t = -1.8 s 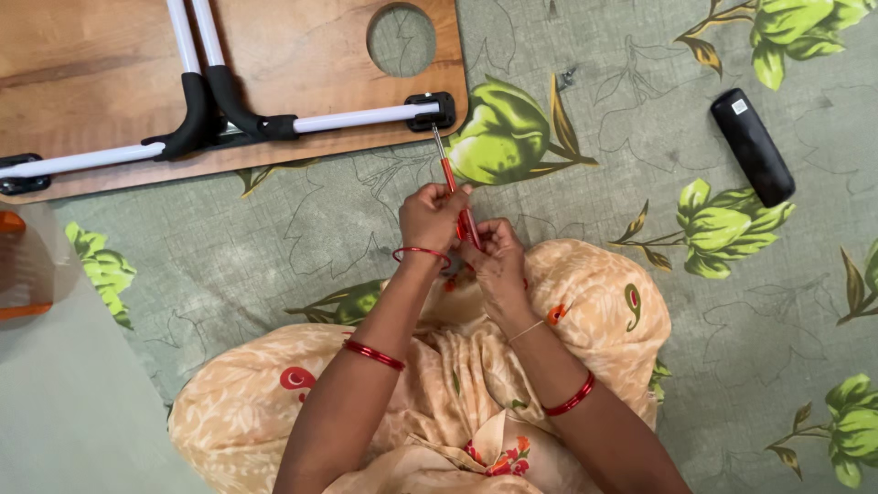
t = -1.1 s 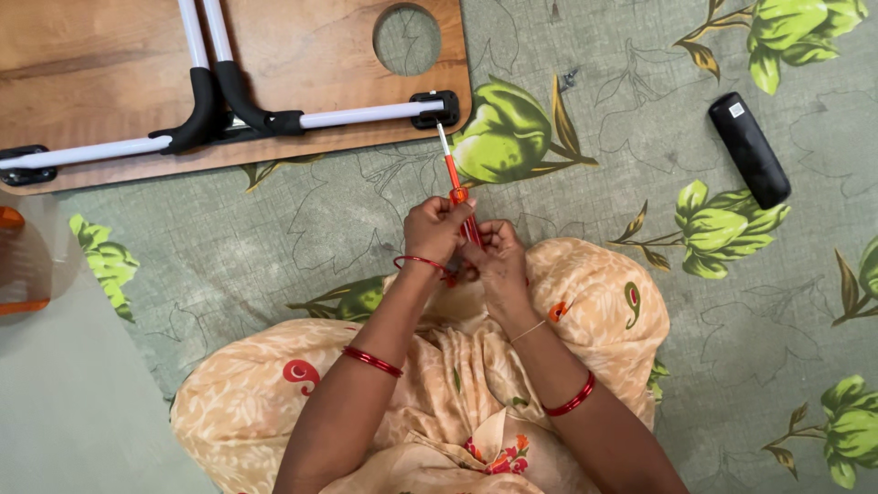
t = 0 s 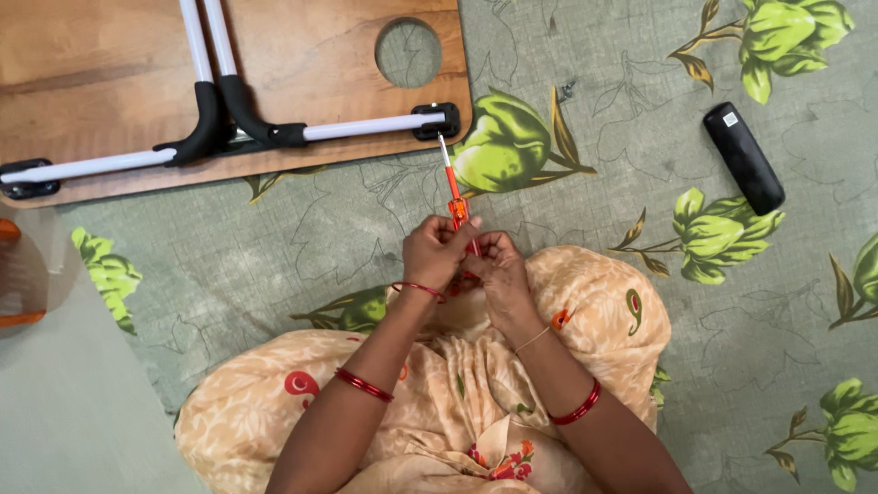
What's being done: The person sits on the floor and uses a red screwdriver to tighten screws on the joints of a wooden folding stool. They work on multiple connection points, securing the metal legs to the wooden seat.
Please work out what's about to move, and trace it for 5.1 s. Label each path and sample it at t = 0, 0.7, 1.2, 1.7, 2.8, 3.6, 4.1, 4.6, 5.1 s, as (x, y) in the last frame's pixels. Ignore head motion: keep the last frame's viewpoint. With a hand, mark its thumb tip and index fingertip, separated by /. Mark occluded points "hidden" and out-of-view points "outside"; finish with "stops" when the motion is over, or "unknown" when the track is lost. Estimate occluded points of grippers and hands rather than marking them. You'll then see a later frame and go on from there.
left hand: (473, 224)/(456, 239) (469, 223)/(457, 233) (479, 222)/(465, 241) (477, 221)/(461, 236) (478, 207)/(461, 211) (470, 198)/(469, 200) (462, 204)/(465, 216) (460, 208)/(466, 211) (459, 206)/(460, 203)
right hand: (465, 253)/(474, 244) (462, 250)/(476, 233) (469, 244)/(476, 234) (468, 246)/(476, 241) (470, 237)/(467, 224) (488, 223)/(471, 217) (499, 193)/(495, 196) (431, 99)/(453, 101) (437, 86)/(436, 79)

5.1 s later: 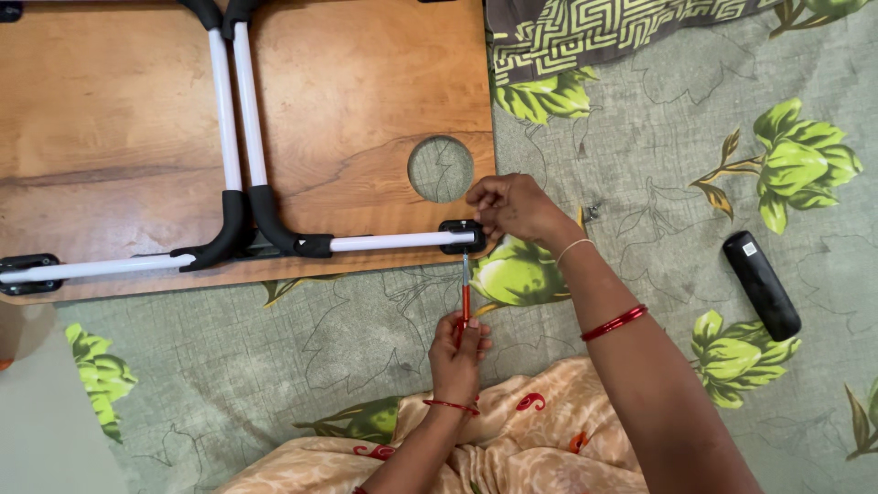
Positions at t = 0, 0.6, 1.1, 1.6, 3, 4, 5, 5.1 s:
red screwdriver: (465, 318) (468, 318) (468, 317) (468, 315) (472, 316) (471, 318) (425, 305) (429, 302)
left hand: (474, 320)/(472, 313) (477, 319)/(470, 318) (474, 318)/(473, 315) (481, 318)/(470, 315) (481, 317)/(473, 316) (480, 321)/(472, 317) (427, 305)/(424, 304) (430, 303)/(427, 302)
right hand: (467, 213)/(466, 205) (461, 206)/(475, 220) (462, 217)/(469, 222) (454, 221)/(471, 224) (476, 211)/(469, 210) (485, 212)/(472, 212) (493, 239)/(488, 209) (490, 241)/(488, 208)

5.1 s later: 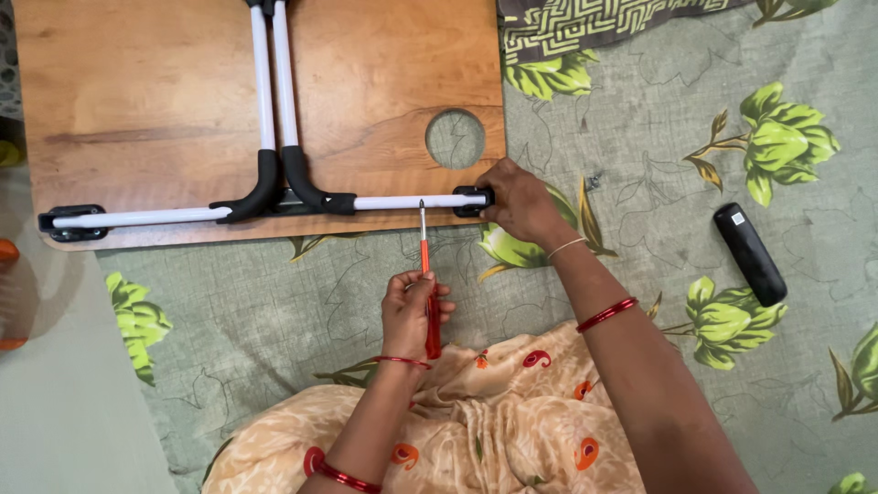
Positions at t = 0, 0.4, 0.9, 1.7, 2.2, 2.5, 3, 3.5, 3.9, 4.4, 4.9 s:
red screwdriver: (427, 276) (429, 277) (433, 276) (435, 271) (444, 274) (444, 278) (449, 280) (452, 279) (452, 278) (571, 267) (666, 259)
small metal nut: hidden hidden (475, 217) hidden hidden (648, 259) stops
left hand: (428, 276)/(425, 277) (432, 274)/(427, 277) (436, 273)/(429, 275) (437, 269)/(431, 269) (446, 276)/(450, 271) (446, 281)/(449, 277) (448, 278)/(456, 282) (457, 283)/(456, 277) (456, 280)/(454, 272) (573, 270)/(567, 260) (560, 223)/(552, 207)
right hand: (483, 219)/(481, 188) (478, 219)/(473, 192) (470, 221)/(484, 227) (495, 241)/(496, 246) (602, 235)/(603, 234) (643, 240)/(645, 236) (619, 231)/(621, 226) (586, 228)/(588, 223) (564, 242)/(561, 237) (582, 299)/(586, 276) (682, 287)/(694, 283)

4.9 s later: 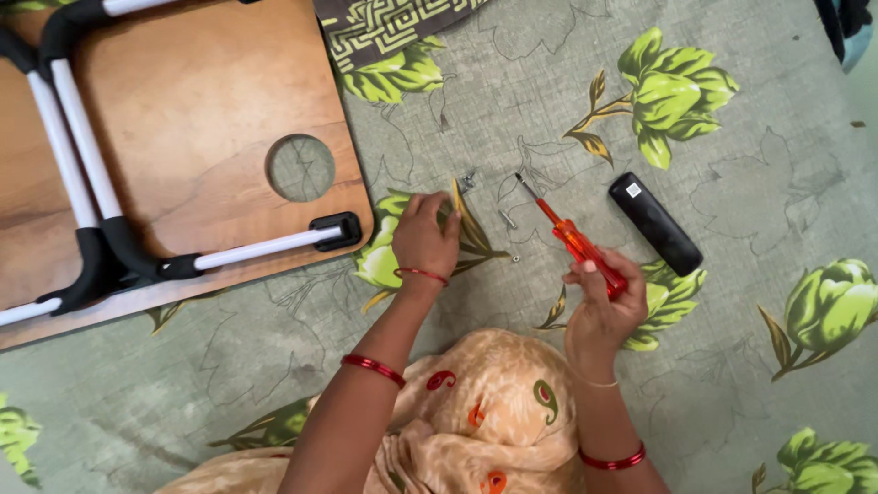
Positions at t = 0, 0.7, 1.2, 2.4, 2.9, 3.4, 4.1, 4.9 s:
red screwdriver: (571, 236) (568, 244) (555, 242) (439, 189) (297, 224) (316, 314) (454, 223) (438, 215)
wooden folding stool with metal legs: (110, 158) (110, 158) (110, 158) (85, 163) (44, 178) (63, 287) (68, 301) (68, 301)
left hand: (457, 212)/(446, 195) (449, 215)/(443, 199) (462, 204)/(453, 188) (252, 250)/(230, 236) (255, 262)/(228, 253) (265, 345)/(218, 336) (439, 272)/(409, 221) (468, 269)/(420, 212)
right hand: (590, 265)/(605, 258) (612, 270)/(627, 263) (601, 268)/(607, 260) (436, 248)/(438, 227) (307, 253)/(335, 240) (322, 348)/(333, 338) (471, 239)/(488, 221) (444, 208)/(470, 201)

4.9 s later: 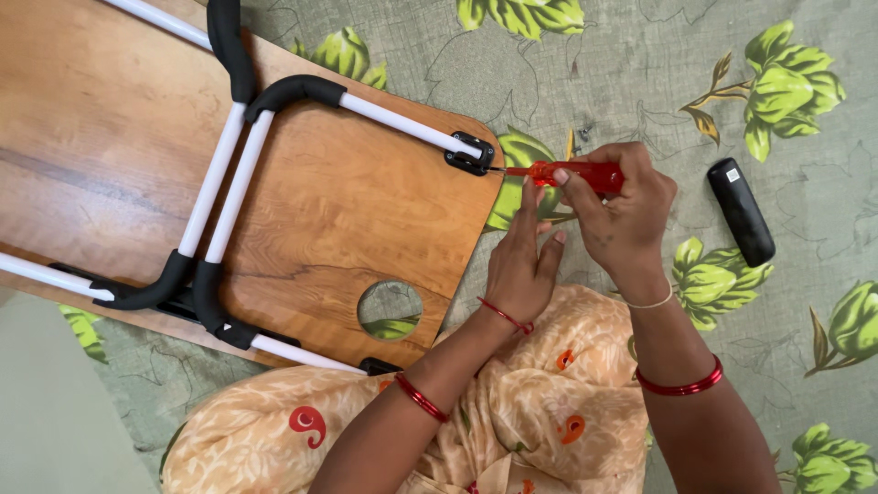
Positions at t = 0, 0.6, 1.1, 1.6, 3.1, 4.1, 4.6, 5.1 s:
red screwdriver: (556, 174) (540, 170) (506, 129) (512, 127) (497, 132) (496, 138) (495, 137) (491, 132)
left hand: (561, 236)/(522, 176) (554, 231)/(512, 174) (503, 153)/(511, 111) (517, 147)/(520, 111) (512, 139)/(516, 113) (502, 143)/(496, 123) (508, 150)/(509, 106) (507, 143)/(503, 114)
right hand: (564, 168)/(591, 165) (539, 165)/(567, 158) (493, 143)/(523, 117) (505, 132)/(560, 124) (519, 144)/(512, 114) (512, 152)/(511, 121) (529, 148)/(513, 141) (510, 134)/(530, 124)

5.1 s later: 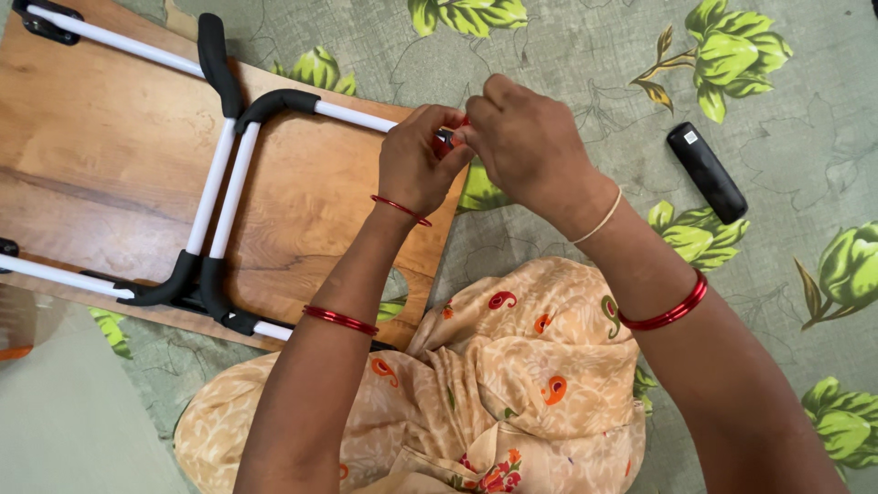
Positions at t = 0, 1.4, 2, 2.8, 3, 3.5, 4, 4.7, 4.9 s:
red screwdriver: (450, 137) (450, 147) (448, 145) (458, 148) (458, 147) (447, 151) (453, 151) (461, 150) (430, 149)
left hand: (470, 147)/(463, 122) (473, 155)/(463, 126) (466, 156)/(465, 122) (470, 163)/(472, 125) (470, 165)/(467, 140) (464, 154)/(464, 142) (455, 153)/(453, 140) (463, 160)/(467, 145) (453, 158)/(448, 138)
right hand: (462, 135)/(479, 124) (443, 133)/(480, 120) (437, 145)/(473, 125) (436, 149)/(481, 140) (439, 148)/(464, 133) (451, 147)/(460, 135) (444, 137)/(457, 126) (440, 157)/(470, 142) (455, 154)/(461, 140)

